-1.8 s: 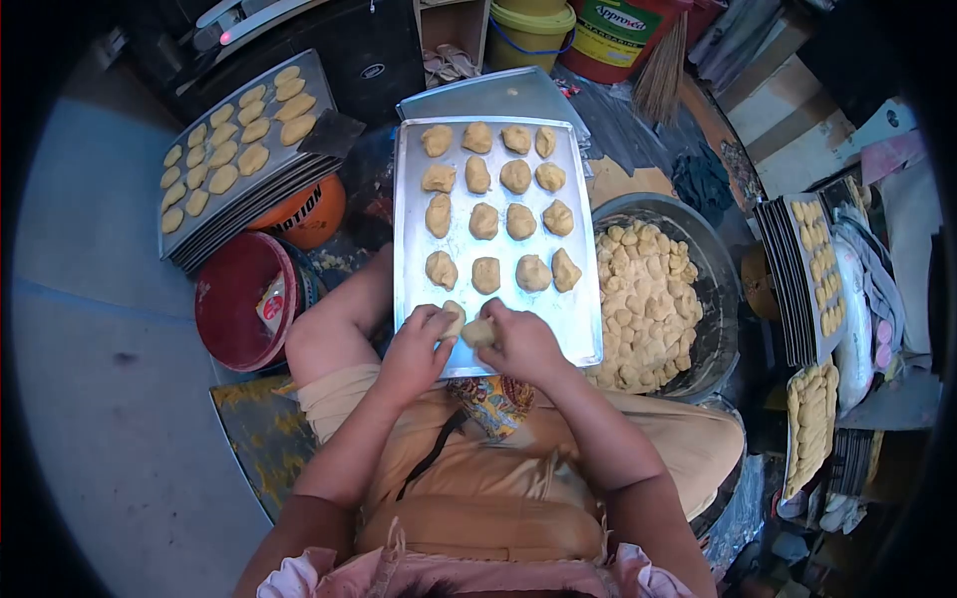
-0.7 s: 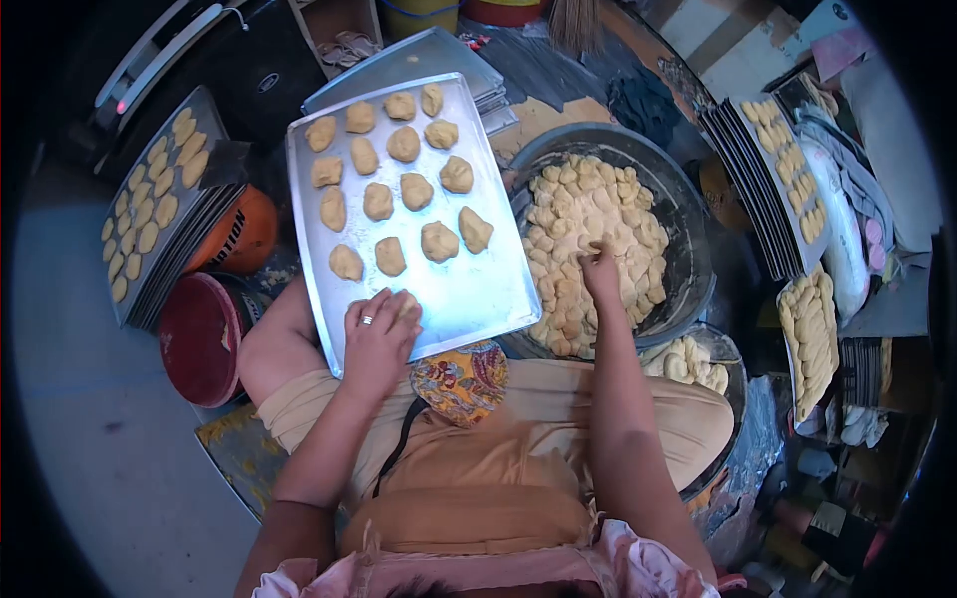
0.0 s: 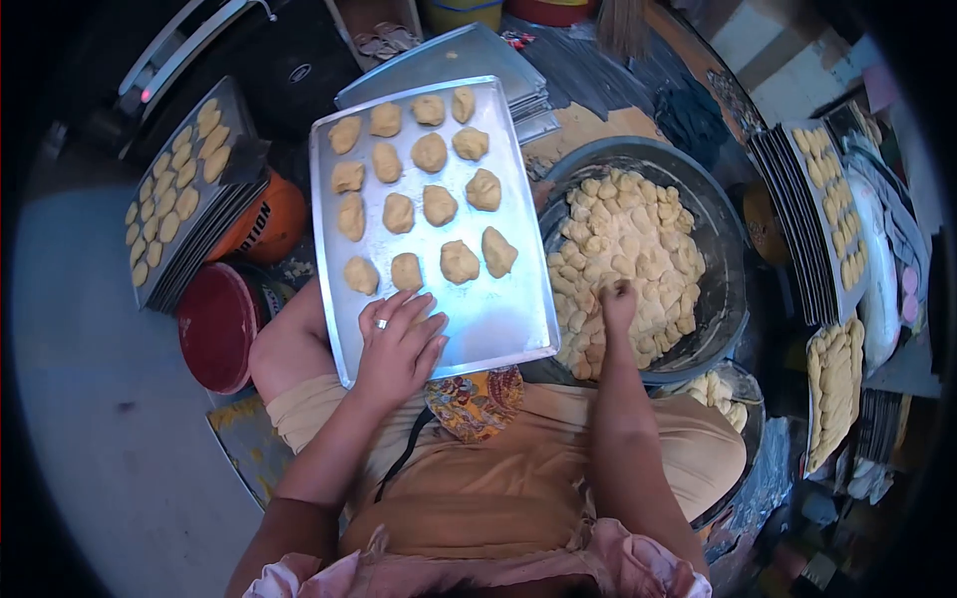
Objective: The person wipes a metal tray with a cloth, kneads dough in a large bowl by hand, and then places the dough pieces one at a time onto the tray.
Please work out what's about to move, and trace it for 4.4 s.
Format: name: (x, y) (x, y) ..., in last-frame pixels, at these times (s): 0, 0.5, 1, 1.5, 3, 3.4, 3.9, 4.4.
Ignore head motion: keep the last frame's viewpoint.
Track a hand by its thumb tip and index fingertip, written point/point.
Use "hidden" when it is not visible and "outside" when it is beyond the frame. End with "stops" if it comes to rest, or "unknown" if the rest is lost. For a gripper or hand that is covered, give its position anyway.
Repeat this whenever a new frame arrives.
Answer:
dough piece: (607, 292) (461, 326) (468, 320) (461, 324) stops
dough piece: hidden (473, 334) (499, 316) stops
left hand: (439, 343)/(442, 319) (443, 339)/(445, 317) (464, 342)/(464, 321) (466, 288)/(469, 263) outside outside (282, 241)/(281, 239) (369, 160)/(370, 166)
right hand: (605, 291)/(614, 286) (461, 343)/(461, 316) (508, 322)/(509, 295) (514, 299)/(515, 259) (485, 330)/(499, 279) (385, 290)/(374, 240) (330, 214)/(317, 174) (325, 201)/(326, 165)

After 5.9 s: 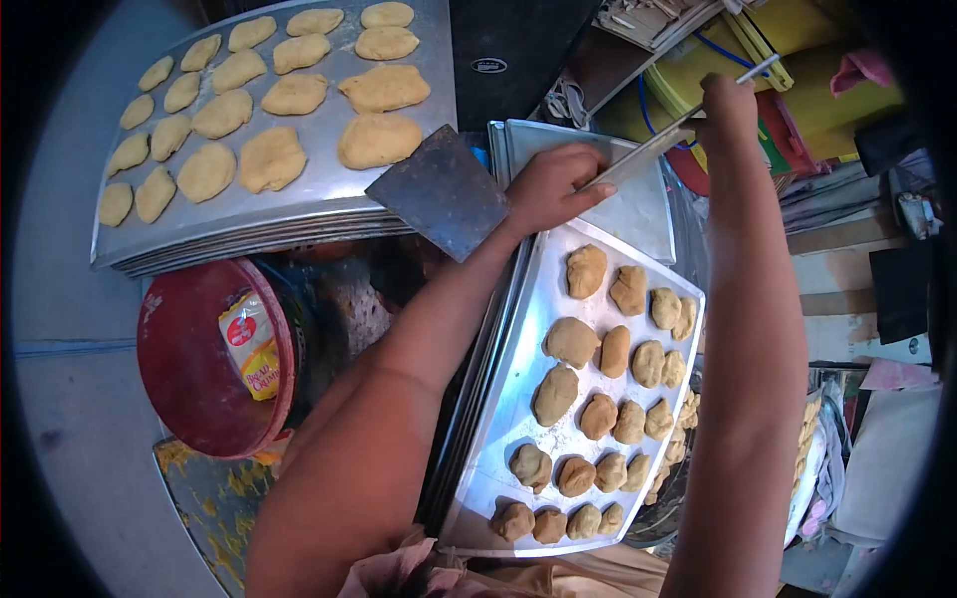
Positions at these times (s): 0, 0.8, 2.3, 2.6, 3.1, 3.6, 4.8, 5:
empty metal baking tray: (665, 138) (759, 392) (615, 430) (581, 390) (588, 413) (583, 402) (603, 466) (608, 469)
dark square dough scraper: (440, 193) (440, 193) (440, 193) (440, 193) (440, 193) (440, 193) (590, 571) (586, 549)
left hand: (605, 192)/(594, 185) outside/(543, 590) (521, 532)/(529, 502) (473, 462)/(475, 431) (469, 452)/(476, 422) (463, 481)/(463, 449) (451, 469)/(450, 477) (499, 477)/(477, 433)
right hand: (701, 68)/(724, 73) outside/(832, 558) (547, 586)/(516, 597) (606, 524)/(648, 503) (696, 504)/(748, 481) (576, 389)/(635, 348) (598, 590)/(595, 573) (587, 566)/(586, 547)

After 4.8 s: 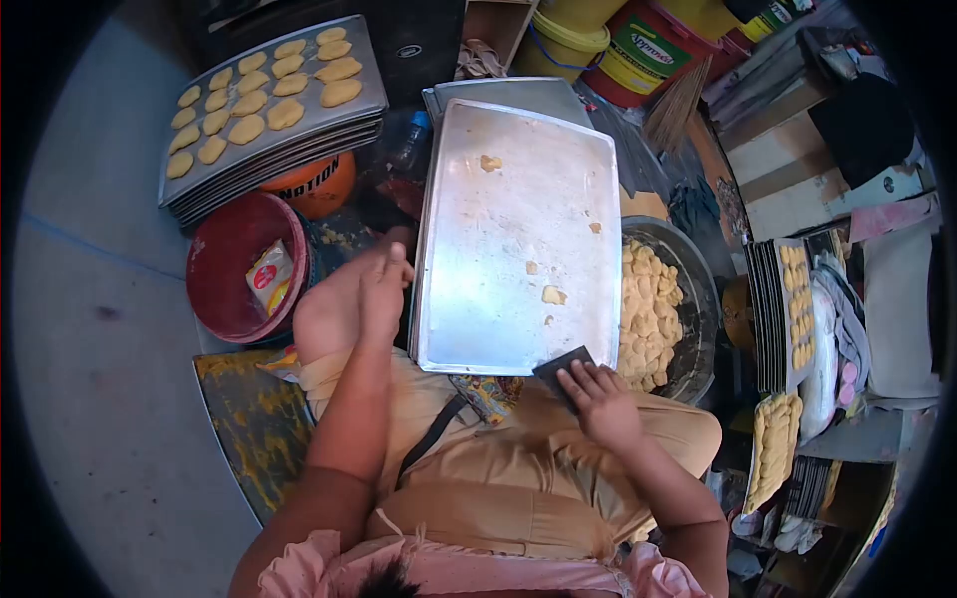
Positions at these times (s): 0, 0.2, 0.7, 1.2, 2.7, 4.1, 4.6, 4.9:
empty metal baking tray: (520, 239) (525, 241) (523, 236) (521, 226) (518, 223) (496, 235) (509, 243) (512, 241)
dark square dough scraper: (565, 374) (555, 352) (498, 153) (497, 326) (548, 153) (377, 95) stops
colorful patterned cloth: (487, 396) (487, 396) (487, 396) (487, 396) (487, 396) (487, 396) (486, 384) (500, 414)
left hand: (402, 249)/(408, 269) (449, 274)/(426, 242) (446, 273)/(426, 242) (429, 259)/(429, 255) (434, 256)/(416, 232) (385, 247)/(379, 238) (417, 264)/(408, 266) (431, 272)/(418, 274)
right hand: (584, 402)/(567, 370) (564, 376)/(550, 344) (518, 162)/(505, 143) (503, 351)/(489, 309) (557, 160)/(543, 142) (397, 93)/(426, 66) (473, 415)/(476, 400) (530, 409)/(519, 391)

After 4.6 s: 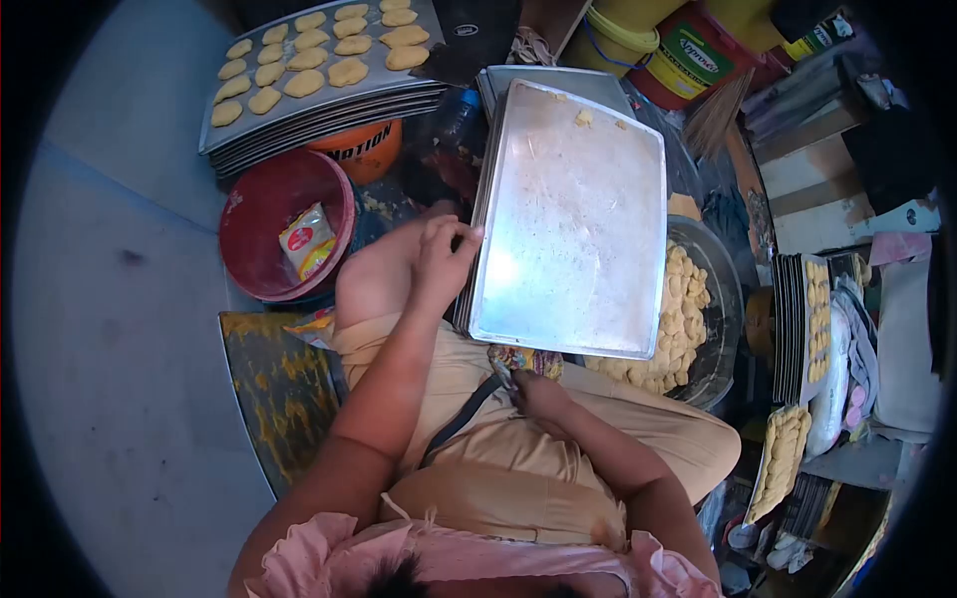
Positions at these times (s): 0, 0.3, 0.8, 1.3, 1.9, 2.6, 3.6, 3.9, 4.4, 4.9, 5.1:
empty metal baking tray: (573, 221) (573, 221) (576, 219) (580, 216) (582, 215) (597, 215) (604, 226) (595, 216) (582, 199) (585, 204) (583, 208)
colorful patterned cloth: (525, 363) (553, 388) (565, 260) (620, 350) (567, 355) (626, 284) (547, 289) (632, 321) (640, 140) (455, 161) (589, 162)
left hand: (479, 233)/(467, 235) (490, 243)/(474, 244) (489, 235)/(489, 235) (490, 234)/(482, 243) (490, 233)/(481, 244) (518, 314)/(501, 250) (507, 229)/(486, 199) (505, 224)/(480, 196) (504, 225)/(481, 196) (497, 229)/(487, 219) (495, 223)/(482, 198)
right hand: (509, 393)/(512, 379) (584, 385)/(573, 366) (531, 288)/(564, 232) (621, 382)/(615, 355) (565, 391)/(560, 362) (635, 301)/(633, 279) (523, 327)/(526, 274) (605, 355)/(624, 315) (612, 123)/(634, 114) (464, 157)/(461, 153) (634, 139)/(637, 124)

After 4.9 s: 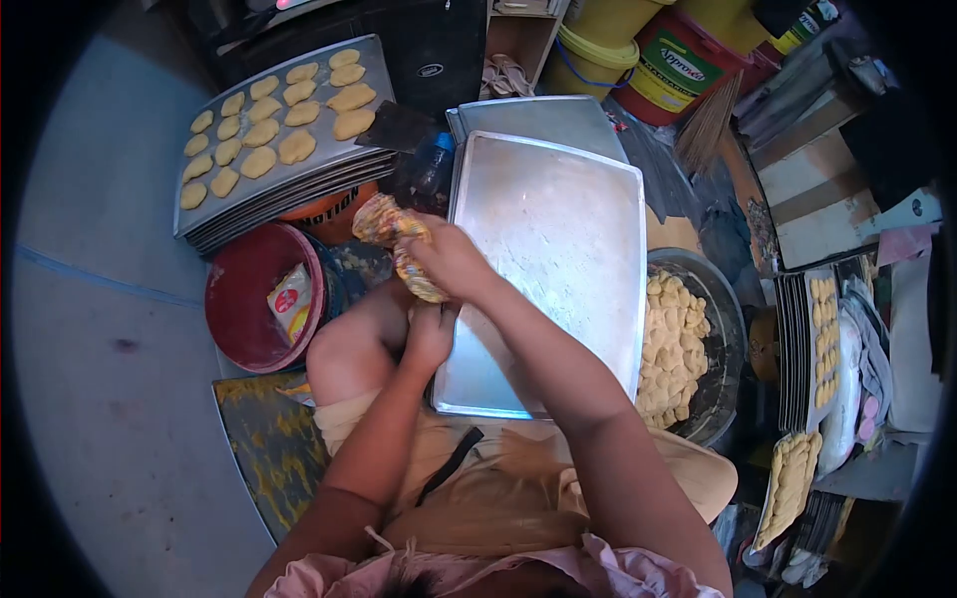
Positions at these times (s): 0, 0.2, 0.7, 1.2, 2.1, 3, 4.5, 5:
colorful patterned cloth: (401, 242) (544, 226) (528, 161) (575, 178) (624, 180) (460, 442) (447, 422) (447, 422)
left hand: (457, 302)/(449, 289) (454, 296)/(442, 268) (455, 295)/(443, 266) unknown
right hand: (406, 240)/(409, 230) (589, 198)/(597, 174) (524, 167)/(544, 152) (577, 180)/(598, 161) (619, 183)/(637, 177) (465, 437)/(453, 402) (678, 365)/(687, 358) (603, 383)/(622, 367)

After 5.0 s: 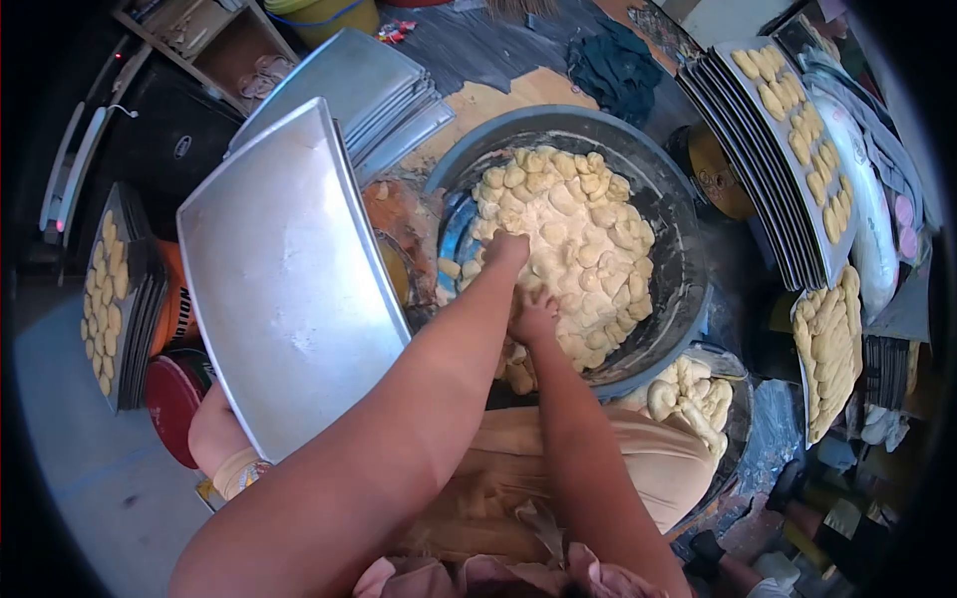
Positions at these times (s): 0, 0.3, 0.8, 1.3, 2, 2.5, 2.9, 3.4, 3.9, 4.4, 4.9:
handful of dough pieces: hidden hidden (536, 292) (531, 318) (527, 345) (533, 321) (573, 262) (270, 335) (273, 347) stops
dough piece: hidden hidden hidden hidden hidden hidden hidden hidden (180, 274) (183, 228) hidden
dough piece: hidden hidden hidden hidden hidden hidden hidden hidden (246, 306) (204, 207) (217, 198)
left hand: (527, 237)/(501, 235) (501, 261)/(468, 265) (517, 265)/(494, 259) (534, 291)/(510, 279) (523, 354)/(520, 315) (525, 324)/(529, 301) (565, 282)/(557, 230) (264, 361)/(236, 305) (185, 285)/(175, 263) (194, 229)/(190, 214) (208, 196)/(203, 178)
right hand: (505, 323)/(526, 289) (577, 323)/(589, 309) (551, 286)/(573, 273) (511, 351)/(523, 307) (520, 377)/(532, 323) (528, 339)/(538, 303) (563, 291)/(575, 233) (273, 377)/(254, 296) (250, 327)/(234, 300) (216, 235)/(204, 215) (230, 191)/(232, 170)

